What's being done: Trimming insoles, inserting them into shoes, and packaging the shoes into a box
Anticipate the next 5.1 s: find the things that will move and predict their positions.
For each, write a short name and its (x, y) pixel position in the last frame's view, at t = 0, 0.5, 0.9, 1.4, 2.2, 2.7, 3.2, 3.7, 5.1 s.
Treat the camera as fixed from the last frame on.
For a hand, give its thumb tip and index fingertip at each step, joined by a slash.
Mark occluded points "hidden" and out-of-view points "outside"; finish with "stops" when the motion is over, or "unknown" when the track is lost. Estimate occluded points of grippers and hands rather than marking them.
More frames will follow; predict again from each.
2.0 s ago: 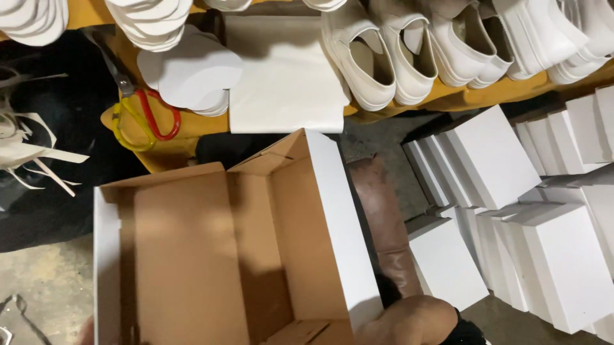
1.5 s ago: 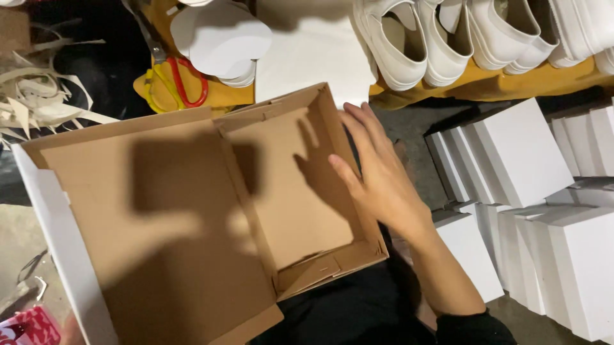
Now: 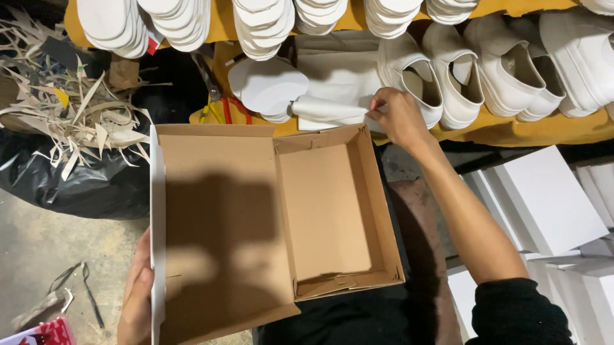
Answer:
white cardboard shoebox with hinged lid: (273, 220) (272, 224) (270, 224) (261, 224) stops
white tissue paper sheet: (334, 101) (332, 98) (329, 99) (427, 165) (392, 230) (396, 220) (395, 234) (368, 235) (403, 203)
left hand: (148, 272)/(153, 231) (153, 270)/(151, 217) (136, 266)/(135, 215) (257, 326)/(230, 246) (335, 231)/(328, 208) (334, 224)/(331, 201) (313, 223)/(289, 214) (327, 229)/(317, 204) (317, 233)/(273, 239)
right hand: (371, 114)/(370, 108) (366, 94)/(365, 94) (376, 83)/(378, 85) (506, 156)/(509, 144) (529, 212)/(486, 189) (446, 244)/(448, 208) (500, 204)/(493, 214) (435, 190)/(427, 176) (497, 123)/(492, 124)

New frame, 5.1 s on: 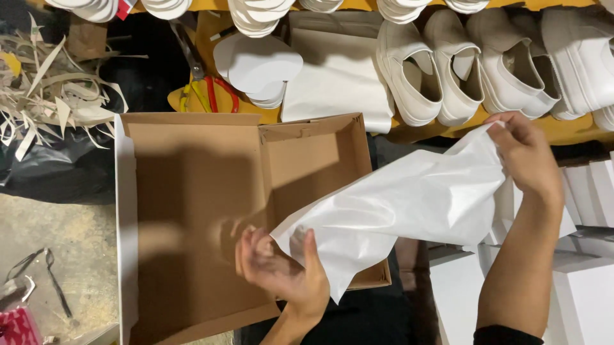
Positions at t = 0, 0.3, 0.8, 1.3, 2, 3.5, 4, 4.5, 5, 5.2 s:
white tissue paper sheet: (403, 206) (380, 202) (345, 202) (350, 200) (338, 193) (321, 201) (321, 195) (323, 197) stops
left hand: (309, 233)/(262, 240) (390, 256)/(384, 238) (398, 264)/(392, 227) (398, 264)/(389, 235) (391, 270)/(397, 253) (344, 258)/(325, 234) (344, 254)/(320, 234) (346, 261)/(360, 238) (343, 260)/(348, 246) (344, 259)/(345, 242)
right hand: (496, 124)/(491, 124) (488, 129)/(484, 126) (379, 175)/(369, 150) (384, 147)/(375, 146) (340, 225)/(310, 182) (349, 218)/(323, 175) (349, 205)/(320, 172) (372, 158)/(369, 143) (382, 146)/(379, 140) (376, 163)/(369, 149)

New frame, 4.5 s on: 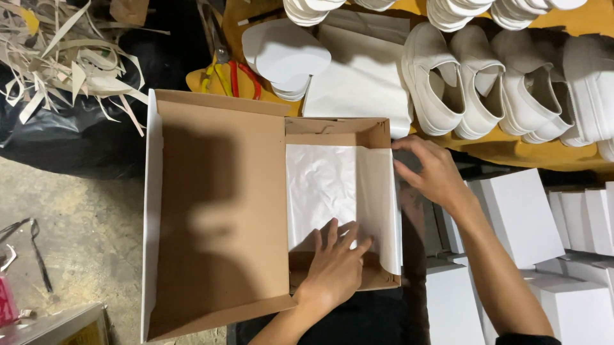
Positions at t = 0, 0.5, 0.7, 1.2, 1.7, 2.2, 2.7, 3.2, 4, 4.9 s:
white tissue paper sheet: (341, 196) (344, 198) (344, 198) (349, 199) (341, 199) (332, 200) (331, 198) (344, 199) (345, 199) (352, 201)
left hand: (356, 262)/(372, 240) (355, 260)/(359, 247) (355, 260)/(356, 243) (355, 259)/(356, 241) (354, 260)/(346, 234) (353, 261)/(343, 241) (353, 254)/(339, 233) (358, 256)/(346, 235) (363, 256)/(351, 238) (375, 258)/(371, 246)
right hand: (395, 163)/(394, 148) (408, 152)/(405, 146) (397, 168)/(392, 153) (409, 150)/(407, 155) (386, 165)/(378, 161) (358, 220)/(337, 179) (352, 207)/(329, 170) (399, 179)/(402, 172) (394, 180)/(391, 166) (463, 124)/(507, 109)

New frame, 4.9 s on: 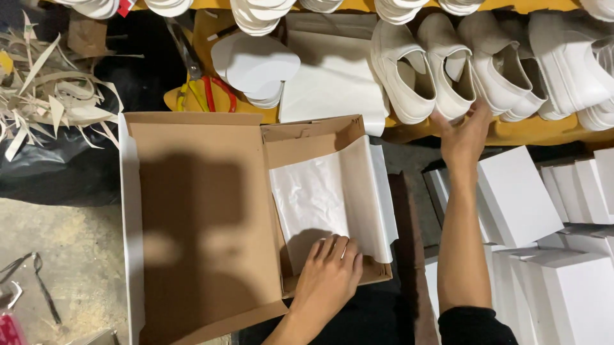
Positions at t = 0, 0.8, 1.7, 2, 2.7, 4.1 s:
white tissue paper sheet: (331, 201) (328, 203) (295, 203) (293, 203) (379, 196) (332, 188)
white slip-on shoe: (449, 67) (501, 167) (337, 209) (336, 208) (330, 146) (330, 146)
left hand: (359, 255)/(353, 243) (355, 253)/(334, 235) (336, 267)/(319, 245) (335, 266)/(319, 246) (350, 259)/(323, 244) (351, 263)/(337, 230)
right hand: (434, 112)/(474, 93) outside (329, 153)/(326, 147) (334, 160)/(322, 138) (410, 195)/(403, 181) (305, 233)/(313, 231)

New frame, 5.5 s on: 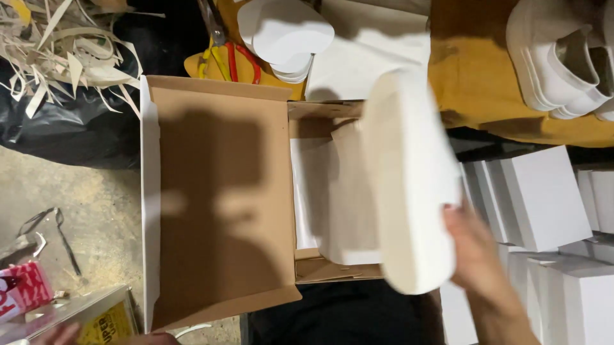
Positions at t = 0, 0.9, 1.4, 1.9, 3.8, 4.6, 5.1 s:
white cardboard shoebox with hinged lid: hidden (273, 203) (274, 207) (348, 201) (340, 178) (335, 195) (347, 177)
white slip-on shoe: (413, 182) (318, 194) (311, 199) hidden hidden hidden hidden
black pen with white cap: hidden hidden hidden hidden hidden (422, 248) (444, 228)
right hand: (433, 212)/(437, 168) (326, 216)/(350, 188) (299, 211)/(306, 166) (427, 181)/(404, 162) outside (410, 237)/(406, 231) (421, 225)/(430, 224)

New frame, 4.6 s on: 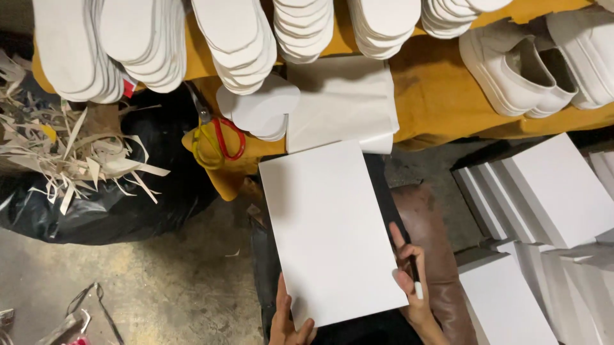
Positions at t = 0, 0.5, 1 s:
white cardboard shoebox with hinged lid: (331, 233) (334, 217) (343, 246)
black pen with white cap: (415, 276) (424, 258) (478, 278)
left hand: (299, 320)/(279, 293) (329, 313)/(339, 316) outside/(328, 309)
right hand: (401, 267)/(398, 261) (402, 258)/(412, 255) (399, 326)/(468, 286)

